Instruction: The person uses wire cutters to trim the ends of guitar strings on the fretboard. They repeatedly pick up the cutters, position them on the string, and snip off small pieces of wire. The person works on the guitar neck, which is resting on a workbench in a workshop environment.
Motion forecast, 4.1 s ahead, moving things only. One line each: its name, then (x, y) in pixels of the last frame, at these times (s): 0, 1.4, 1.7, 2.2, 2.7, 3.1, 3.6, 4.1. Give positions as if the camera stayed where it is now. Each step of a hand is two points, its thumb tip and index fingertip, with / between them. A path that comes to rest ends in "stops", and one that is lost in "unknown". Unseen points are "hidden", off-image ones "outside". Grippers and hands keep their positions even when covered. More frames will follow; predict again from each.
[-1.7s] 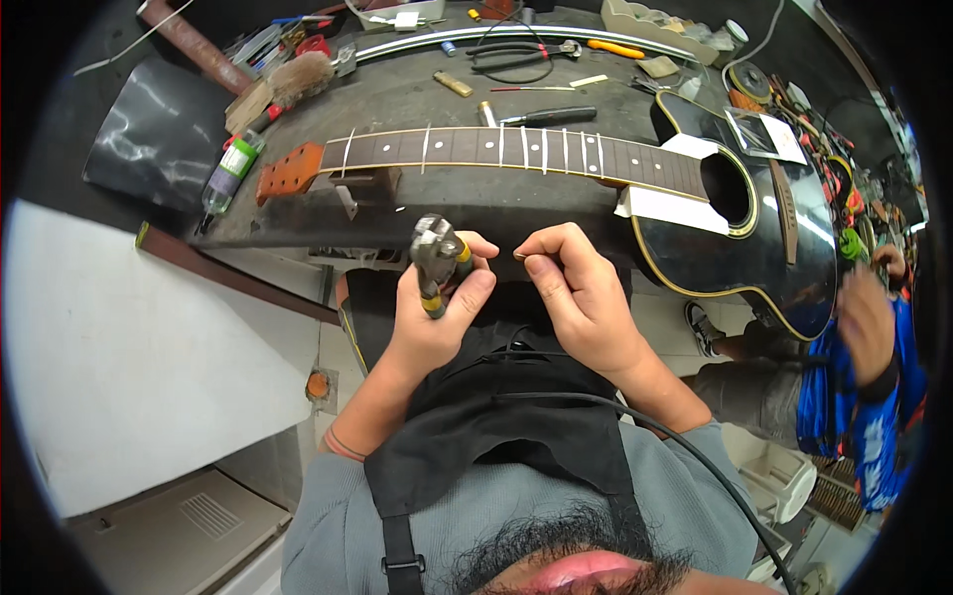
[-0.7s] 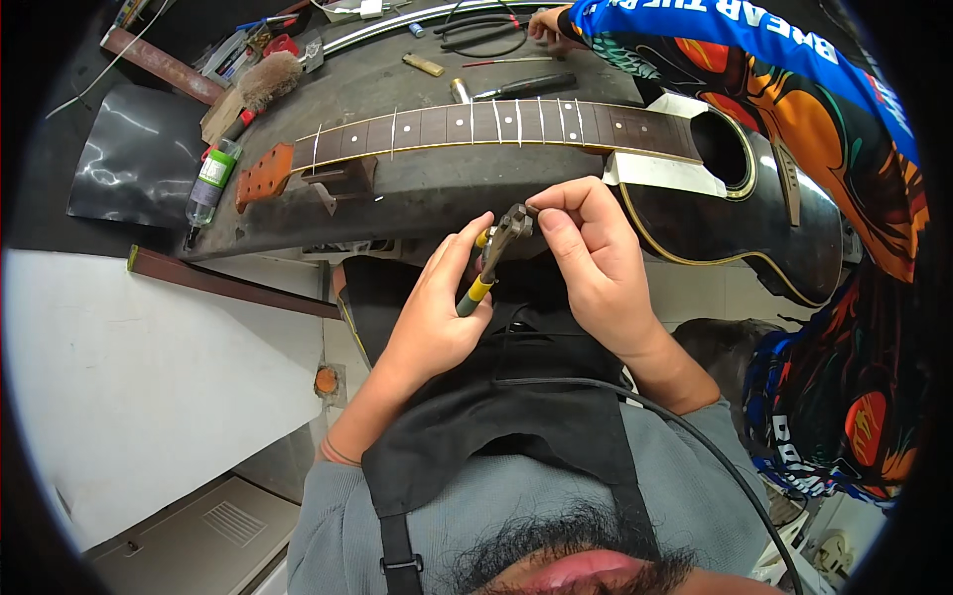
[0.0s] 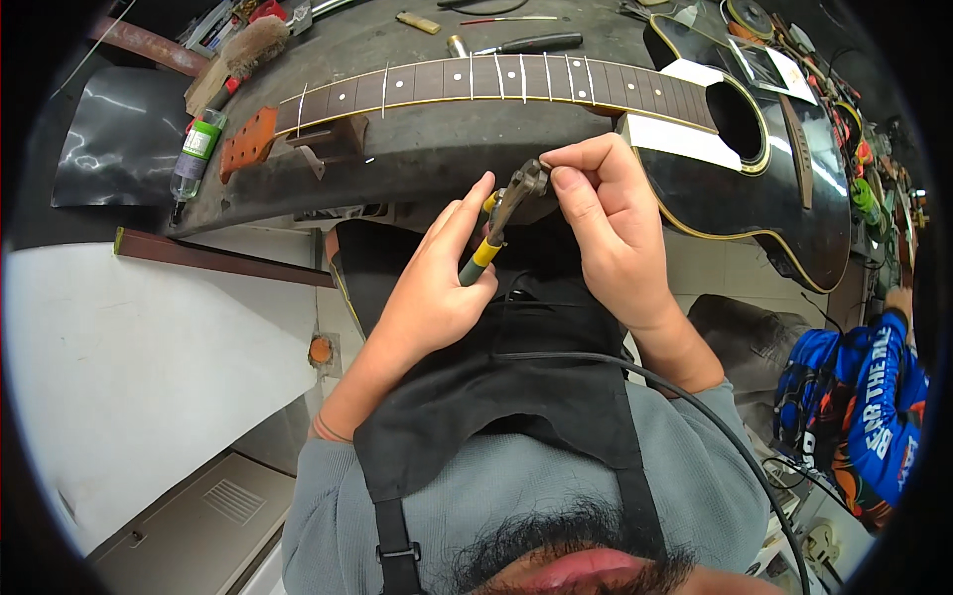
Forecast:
wire cutters with green and yellow handles: (497, 222) (470, 209) (493, 215) (494, 217) (473, 213) (492, 213) (492, 215) (475, 213)
left hand: (481, 270)/(494, 177) (489, 254)/(489, 196) (483, 265)/(490, 176) (481, 267)/(493, 175) (496, 249)/(501, 218) (479, 264)/(490, 172) (476, 264)/(490, 171) (493, 249)/(494, 200)

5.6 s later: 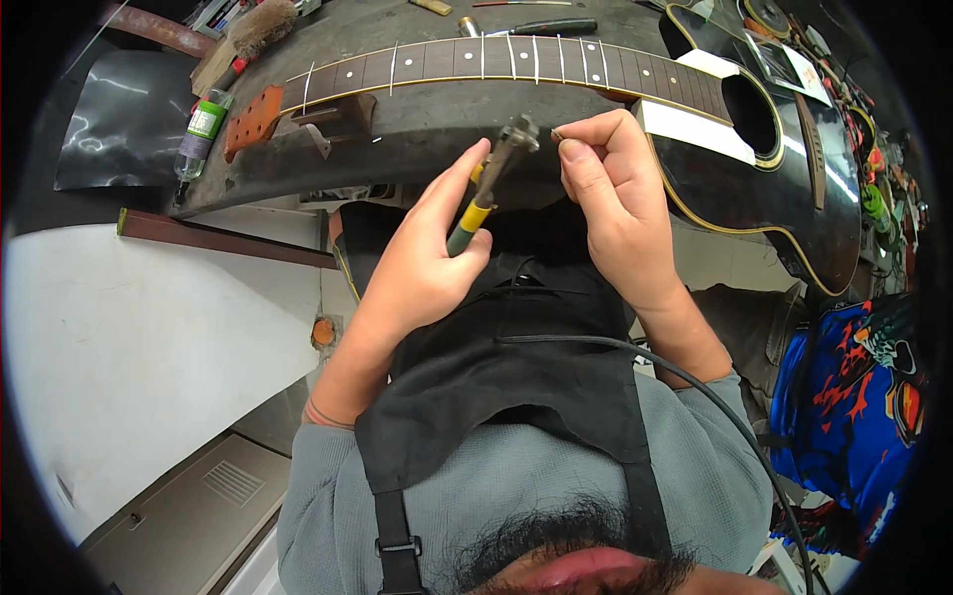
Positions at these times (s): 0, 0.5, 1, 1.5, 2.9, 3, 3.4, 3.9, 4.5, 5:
left hand: (475, 229)/(486, 152) (477, 246)/(494, 149) (476, 251)/(493, 151) (492, 242)/(495, 158) (477, 246)/(497, 148) (476, 246)/(496, 149) (505, 231)/(503, 189) (492, 226)/(500, 174) stops

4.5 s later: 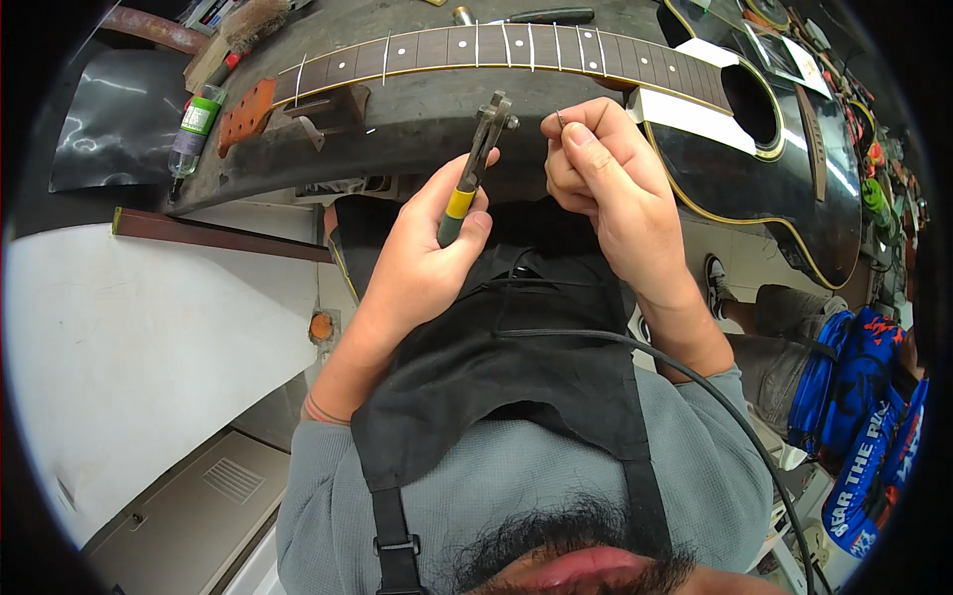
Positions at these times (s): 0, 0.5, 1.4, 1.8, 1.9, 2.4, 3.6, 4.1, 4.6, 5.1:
wire cutters with green and yellow handles: (469, 180) (473, 180) (413, 148) (354, 169) (357, 170) (432, 148) (479, 234) (478, 238) (479, 234) (467, 230)
short piece of metal fret wire: (563, 126) (558, 131) (518, 206) (474, 253) (476, 255) (544, 167) (492, 54) (488, 62) (491, 57) (481, 54)
left hand: (485, 219)/(495, 161) (489, 218)/(497, 165) (516, 205)/(500, 160) (458, 244)/(448, 174) (460, 250)/(451, 178) (482, 214)/(502, 172) (429, 248)/(489, 208) (431, 251)/(497, 207) (431, 250)/(497, 204) (427, 240)/(488, 195)
right hand: (575, 126)/(544, 131) (571, 130)/(541, 137) (531, 225)/(522, 161) (485, 295)/(471, 197) (485, 294)/(471, 199) (536, 221)/(547, 108) (498, 88)/(487, 18) (484, 100)/(491, 25) (492, 97)/(487, 25) (477, 94)/(482, 24)

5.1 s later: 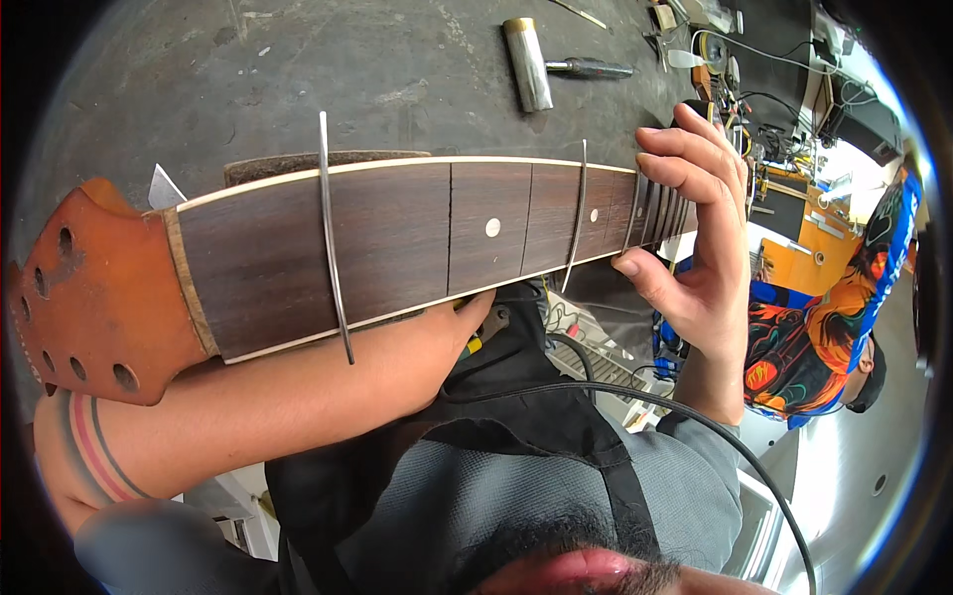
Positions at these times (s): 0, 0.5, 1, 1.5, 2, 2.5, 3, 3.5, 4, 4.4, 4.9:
wire cutters with green and yellow handles: (478, 335) (475, 324) (480, 332) (520, 349) (578, 340) (572, 336) (571, 338) (570, 326) (570, 325) (564, 330) (571, 324)
short piece of metal fret wire: (633, 211) (761, 295) (685, 318) (668, 310) (666, 315) (657, 307) (651, 301) (660, 296) (659, 302) (650, 297) (663, 295)
left hand: (422, 348)/(484, 284) (424, 345)/(471, 280) (462, 357)/(494, 308) (506, 388)/(540, 304) (541, 385)/(604, 297) (529, 388)/(593, 295) (565, 356)/(585, 302) (534, 367)/(592, 285) (530, 368)/(591, 287) (554, 350)/(578, 294) (540, 360)/(593, 285)
right hand: (609, 261)/(645, 159) (720, 346)/(789, 246) (692, 328)/(686, 285) (669, 319)/(664, 306) (667, 323)/(664, 309) (658, 313)/(656, 304) (649, 307)/(653, 299) (661, 305)/(657, 292) (659, 307)/(659, 299) (649, 303)/(649, 296) (664, 308)/(656, 292)

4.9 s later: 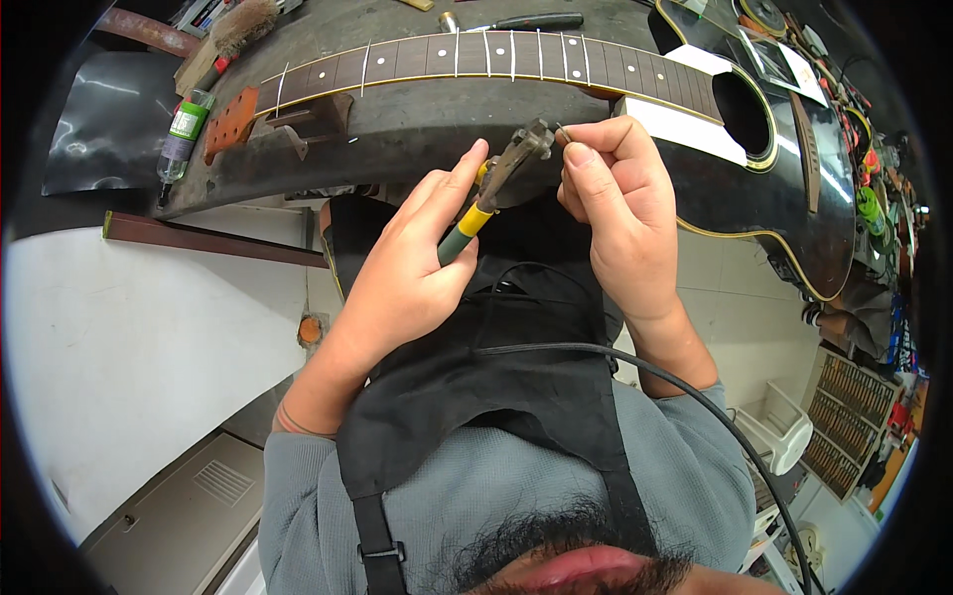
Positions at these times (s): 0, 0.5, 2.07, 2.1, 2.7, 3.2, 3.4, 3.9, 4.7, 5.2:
wire cutters with green and yellow handles: (485, 198) (491, 200) (488, 202) (488, 202) (491, 205) (491, 209) (488, 216) (445, 192) (414, 169) (443, 154)
short piece of metal fret wire: (567, 138) (568, 144) (571, 141) (571, 140) (567, 145) (563, 150) (561, 154) (565, 145) (565, 172) (546, 188)
left hand: (461, 239)/(485, 145) (452, 248)/(489, 149) (460, 243)/(490, 150) (460, 243)/(490, 150) (453, 253)/(491, 151) (471, 242)/(496, 162) (488, 233)/(498, 178) (469, 208)/(478, 184) (468, 202)/(464, 164) (498, 206)/(490, 157)
right hand: (575, 154)/(562, 140) (571, 156)/(561, 145) (590, 147)/(560, 144) (589, 147)/(560, 144) (569, 155)/(564, 142) (569, 159)/(566, 151) (568, 162)/(566, 155) (575, 152)/(558, 147) (579, 151)/(550, 157) (557, 161)/(533, 173)

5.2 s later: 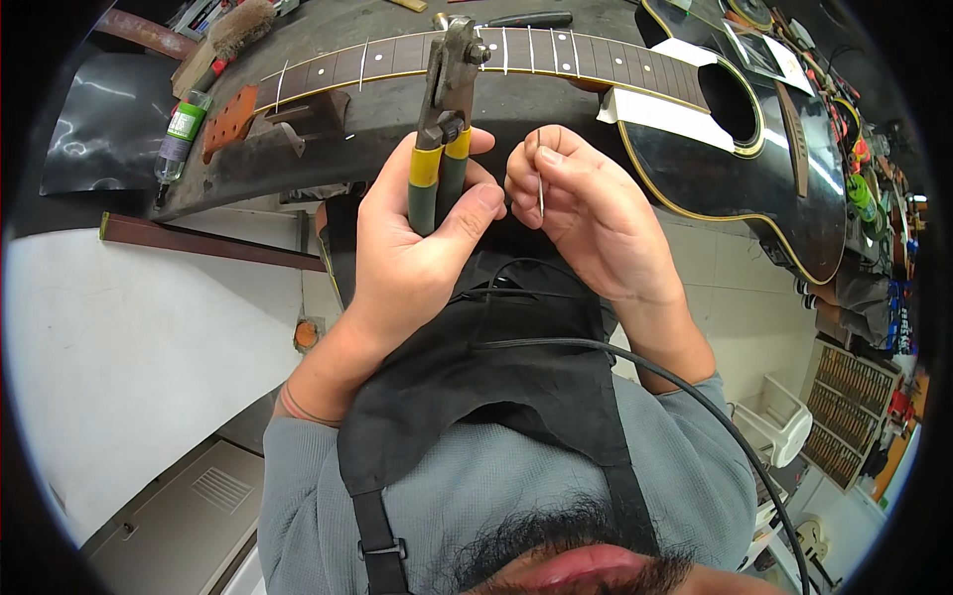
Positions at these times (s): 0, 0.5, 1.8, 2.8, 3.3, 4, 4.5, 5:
wire cutters with green and yellow handles: (439, 141) (459, 130) (513, 203) (440, 238) hidden hidden hidden (435, 238)
short piece of metal fret wire: (539, 173) (516, 179) (591, 83) (474, 53) stops
left hand: (494, 190)/(484, 144) (518, 190)/(499, 133) (500, 234)/(525, 202) (396, 260)/(466, 202) (393, 268)/(464, 208) stops
right hand: (549, 146)/(526, 158) (523, 164)/(514, 166) (568, 145)/(586, 36) (471, 98)/(473, 23) (463, 101)/(476, 23) (462, 104)/(484, 27) stops

